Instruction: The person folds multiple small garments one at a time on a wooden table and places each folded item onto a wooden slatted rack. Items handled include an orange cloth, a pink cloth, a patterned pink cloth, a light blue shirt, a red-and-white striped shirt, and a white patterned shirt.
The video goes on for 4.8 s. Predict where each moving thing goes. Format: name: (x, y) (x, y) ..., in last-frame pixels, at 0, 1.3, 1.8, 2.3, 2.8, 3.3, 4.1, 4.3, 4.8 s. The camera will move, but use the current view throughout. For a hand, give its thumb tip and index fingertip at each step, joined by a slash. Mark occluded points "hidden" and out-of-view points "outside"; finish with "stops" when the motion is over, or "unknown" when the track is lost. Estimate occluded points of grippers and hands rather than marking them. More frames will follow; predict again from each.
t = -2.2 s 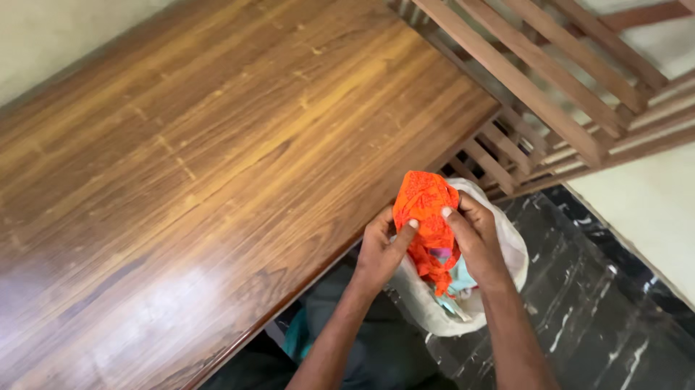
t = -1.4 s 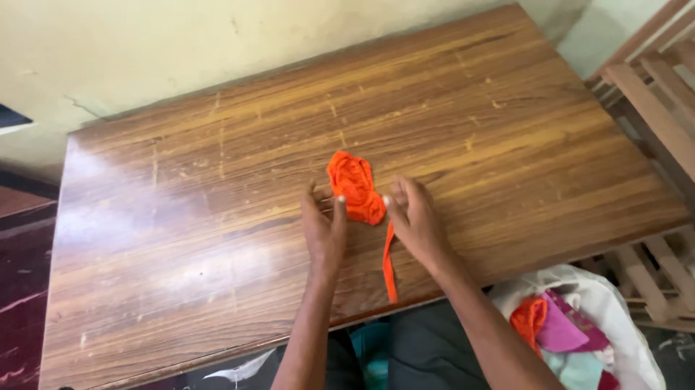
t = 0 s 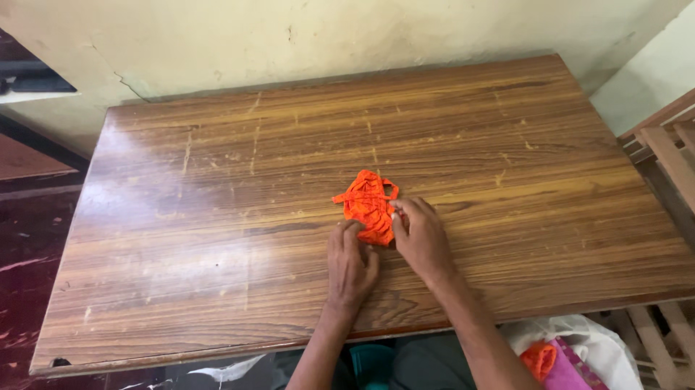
orange cloth with straps: (368, 207) (369, 205) (371, 204) (397, 209) (520, 221) outside outside outside outside
left hand: (367, 249)/(360, 222) (357, 231)/(335, 213) (371, 227)/(353, 221) (389, 229)/(366, 207) (488, 245)/(487, 227) outside outside outside outside
right hand: (392, 215)/(394, 201) (379, 203)/(391, 182) (380, 201)/(395, 193) (402, 202)/(405, 199) (525, 216)/(526, 209) outside outside outside outside

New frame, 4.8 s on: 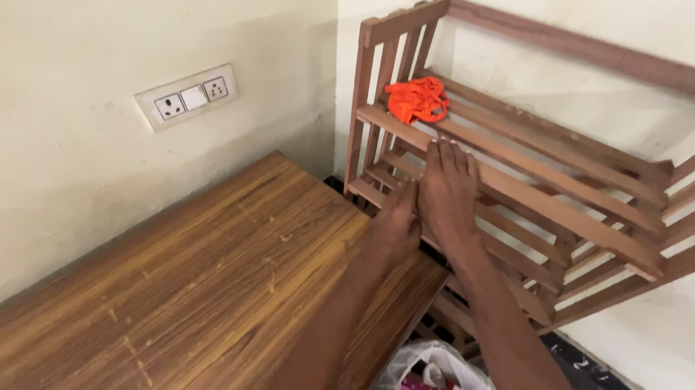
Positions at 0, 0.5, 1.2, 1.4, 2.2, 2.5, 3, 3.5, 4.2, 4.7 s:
plain pink cloth: outside outside outside outside outside outside outside outside (282, 378) (278, 382)
left hand: (413, 222)/(412, 181) (431, 377)/(440, 346) outside outside/(419, 387) outside/(325, 379) outside outside outside outside outside
right hand: (426, 175)/(435, 143) (446, 322)/(445, 308) outside outside (371, 383)/(368, 353) outside/(324, 377) outside outside (402, 367)/(401, 355) outside

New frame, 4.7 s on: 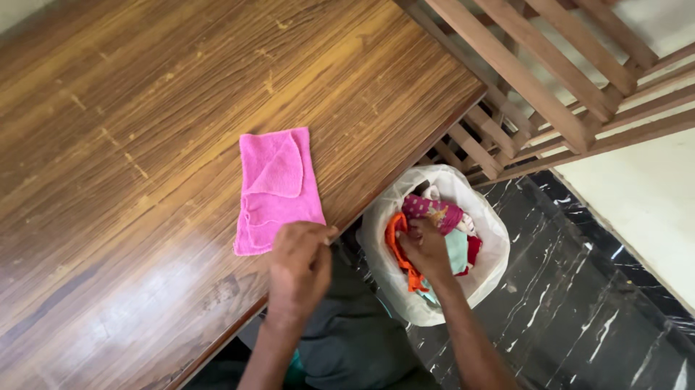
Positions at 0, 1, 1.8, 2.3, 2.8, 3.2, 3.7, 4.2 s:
orange cloth with pink lining: (401, 248) (402, 239) (108, 263) (112, 252) (116, 250) (127, 254) (113, 286) (90, 288)
left hand: (320, 241)/(330, 230) (371, 272)/(346, 223) (156, 287)/(108, 269) (192, 277)/(130, 256) (146, 284)/(78, 275) (141, 282)/(77, 275) (84, 299)/(111, 255) (125, 314)/(37, 330)
right hand: (400, 236)/(408, 226) (441, 210)/(433, 206) (154, 249)/(145, 218) (111, 263)/(94, 213) (157, 224)/(165, 185) (157, 239)/(167, 222) (40, 290)/(29, 253) (143, 277)/(134, 261)

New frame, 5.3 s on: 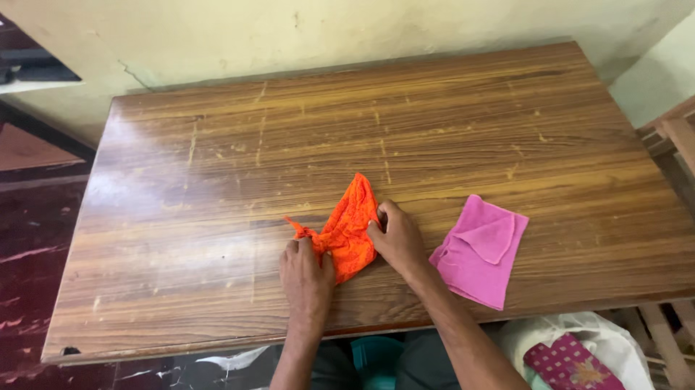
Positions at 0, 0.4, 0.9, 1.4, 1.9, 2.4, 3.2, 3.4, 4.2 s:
orange cloth with pink lining: (347, 234) (409, 231) outside outside outside outside outside outside hidden
plain pink cloth: (480, 250) (480, 250) (480, 250) (480, 250) (480, 250) (480, 250) (470, 251) (462, 251) (384, 250)
left hand: (325, 252)/(311, 239) (376, 249)/(366, 234) (644, 222)/(626, 193) outside outside (590, 246)/(613, 218) (468, 218)/(464, 200) (456, 213)/(453, 204) (337, 219)/(323, 188)
right hand: (371, 223)/(381, 221) (432, 223)/(434, 223) outside outside outside outside (486, 259)/(486, 249) (491, 256)/(491, 248) (477, 220)/(475, 202)

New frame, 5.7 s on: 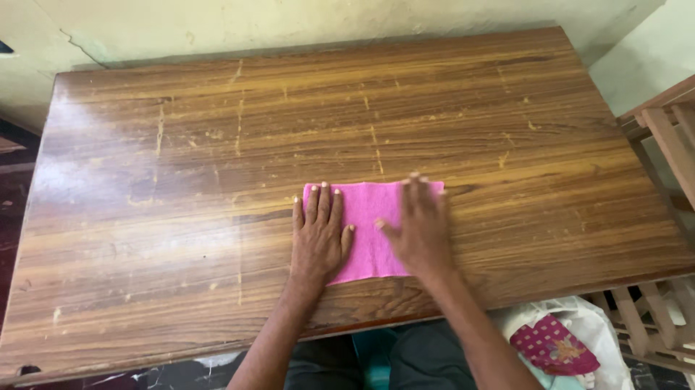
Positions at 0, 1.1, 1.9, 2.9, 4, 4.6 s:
plain pink cloth: (371, 231) (377, 233) (370, 217) (385, 224) (353, 230) (354, 227)
left hand: (353, 224)/(336, 189) (319, 272)/(319, 262) (346, 224)/(337, 193) (343, 236)/(341, 213) (331, 231)/(314, 202) (342, 201)/(333, 196)
right hand: (371, 223)/(400, 183) (446, 268)/(446, 261) (398, 230)/(406, 202) (444, 236)/(458, 228) (363, 256)/(366, 235) (353, 273)/(356, 262)

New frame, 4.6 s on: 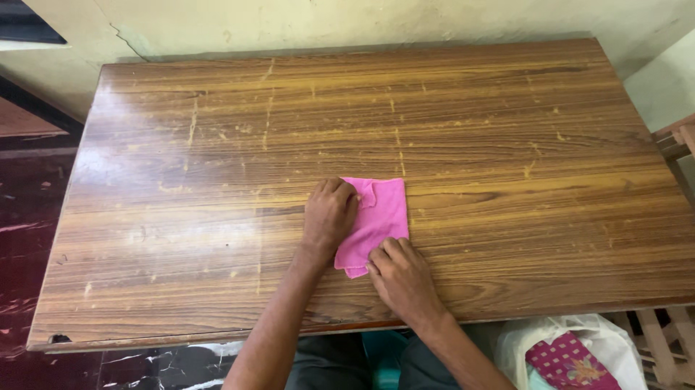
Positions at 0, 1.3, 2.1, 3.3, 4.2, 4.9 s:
plain pink cloth: (372, 224) (371, 227) (371, 226) (367, 242) (365, 258) (425, 277)
left hand: (362, 199)/(354, 194) (352, 217)/(345, 191) (347, 243)/(344, 218) (337, 262)/(327, 248) (343, 275)/(331, 260) (393, 279)/(387, 255)
right hand: (369, 268)/(372, 258) (377, 274)/(381, 261) (379, 276)/(384, 259) (366, 295)/(369, 278) (394, 243)/(400, 233) (476, 261)/(466, 248)

